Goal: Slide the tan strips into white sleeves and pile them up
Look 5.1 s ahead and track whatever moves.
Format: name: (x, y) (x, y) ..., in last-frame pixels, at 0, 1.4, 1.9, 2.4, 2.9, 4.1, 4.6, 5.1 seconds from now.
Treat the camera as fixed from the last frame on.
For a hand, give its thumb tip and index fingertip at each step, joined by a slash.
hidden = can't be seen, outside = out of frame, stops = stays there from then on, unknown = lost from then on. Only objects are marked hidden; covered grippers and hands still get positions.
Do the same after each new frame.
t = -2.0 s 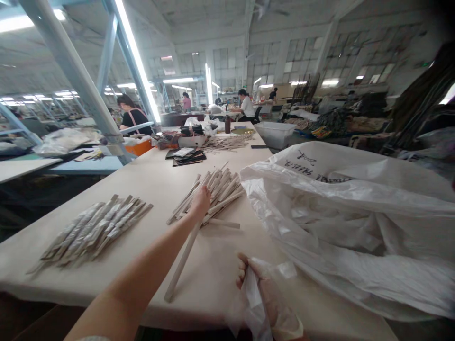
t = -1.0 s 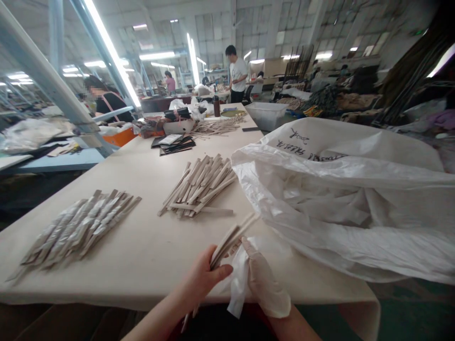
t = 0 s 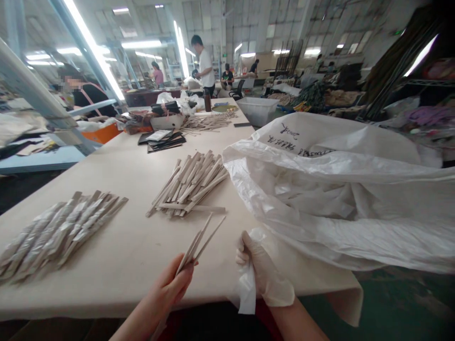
bunch of tan strips: (191, 256) (229, 244) (227, 242) (204, 278) (197, 277) (194, 281) (197, 282) (200, 281)
bunch of white sleeves: (247, 278) (254, 241) (251, 239) (251, 282) (254, 282) (261, 294) (256, 293) (252, 294)
right hand: (244, 231)/(244, 249) (234, 238)/(234, 248) (230, 238)/(227, 240) (248, 231)/(247, 248) (242, 241)/(242, 248) (238, 251)/(237, 260) (240, 245)/(244, 261) (234, 250)/(239, 265)

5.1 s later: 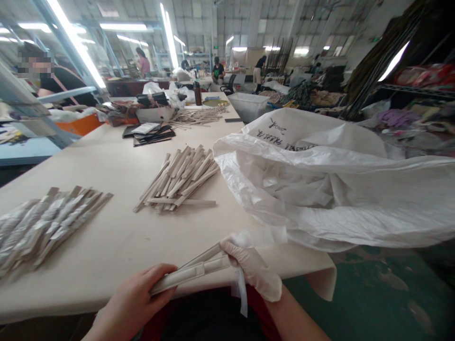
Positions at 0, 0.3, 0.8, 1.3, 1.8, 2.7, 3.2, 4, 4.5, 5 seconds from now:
bunch of tan strips: (191, 271) (190, 273) (187, 262) (197, 243) (223, 240) (186, 234) (186, 237) (179, 227) (205, 226) (206, 221)
bunch of white sleeves: (240, 279) (227, 297) (221, 284) (217, 291) (230, 276) (234, 276) (232, 272) (234, 275) (220, 280) (242, 276)
left hand: (174, 285)/(178, 274) (176, 287)/(181, 277) (178, 280)/(177, 288) (191, 255)/(187, 267) (221, 253)/(218, 256) (202, 225)/(200, 240) (198, 216)/(195, 223) (190, 206)/(192, 212) (218, 214)/(218, 220) (218, 217)/(214, 224)
right hand: (223, 241)/(228, 254) (205, 259)/(210, 269) (209, 243)/(208, 258) (210, 241)/(210, 256) (223, 235)/(215, 245) (217, 248)/(214, 258) (223, 261)/(212, 290) (222, 273)/(221, 281) (208, 301)/(217, 320) (248, 287)/(237, 306)

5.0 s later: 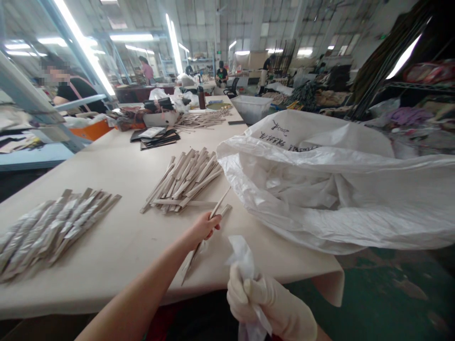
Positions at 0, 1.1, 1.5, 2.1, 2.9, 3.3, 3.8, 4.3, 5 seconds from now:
bunch of tan strips: (209, 222) (204, 251) (206, 257) (207, 254) (207, 246) (192, 226) (220, 230) (201, 258) (201, 257)
bunch of white sleeves: (245, 275) (237, 258) (232, 262) (221, 286) (217, 284) (231, 269) (227, 287) (232, 273) (233, 271)
left hand: (221, 217)/(217, 224) (194, 267)/(199, 257) (199, 269)/(202, 258) (197, 272)/(200, 255) (194, 265)/(189, 278) (199, 231)/(197, 239) (224, 237)/(218, 245) (205, 262)/(204, 262) (186, 266)/(187, 271)
right hand: (249, 285)/(239, 303) (235, 225)/(233, 222) (228, 230)/(227, 224) (209, 252)/(207, 252) (219, 235)/(216, 248) (236, 229)/(229, 226) (212, 260)/(210, 264) (232, 226)/(234, 243) unknown

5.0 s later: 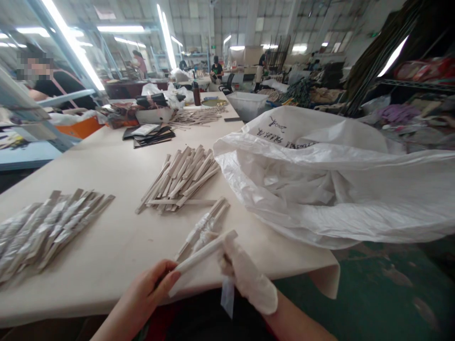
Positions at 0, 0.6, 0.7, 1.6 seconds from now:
bunch of tan strips: (200, 258) (207, 231) stops
bunch of white sleeves: (233, 270) (234, 268) (236, 260) (243, 229)
flat tan strip: (182, 202) (182, 202) (182, 202) (173, 206)
left hand: (185, 267)/(186, 271) (214, 242)/(212, 239) (225, 258)/(221, 258) (191, 208)/(193, 206)

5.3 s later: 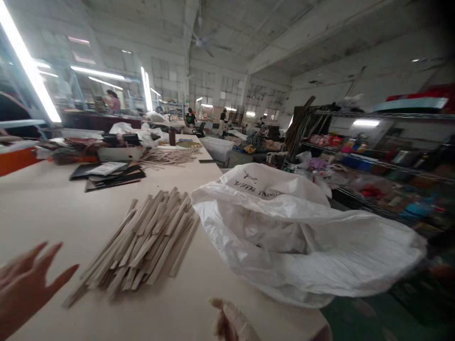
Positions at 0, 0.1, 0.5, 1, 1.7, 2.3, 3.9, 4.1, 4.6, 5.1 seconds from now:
bunch of white sleeves: hidden hidden hidden (261, 228) (263, 261) (268, 275) (296, 278) (292, 274) (283, 294) (268, 297)
right hand: (226, 305)/(212, 304) (232, 305)/(216, 301) (304, 225)/(300, 225) (310, 254)/(293, 248) (269, 244)/(254, 251) (258, 251)/(250, 256) (297, 267)/(293, 279) (285, 259)/(274, 263) (279, 264)/(268, 257) (261, 279)/(261, 265)

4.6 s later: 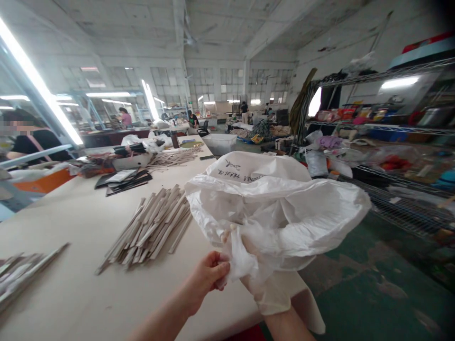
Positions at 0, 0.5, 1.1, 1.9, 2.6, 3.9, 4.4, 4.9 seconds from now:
bunch of white sleeves: (243, 256) (232, 260) (230, 268) (222, 280) (228, 292) (204, 294) (197, 296) (186, 298)
flat tan strip: hidden hidden hidden hidden hidden (176, 304) (165, 297) (166, 288)
left hand: (232, 262)/(227, 265) (203, 265)/(199, 274) (189, 260)/(190, 272) unknown
right hand: (241, 234)/(236, 229) (230, 247)/(232, 237) unknown

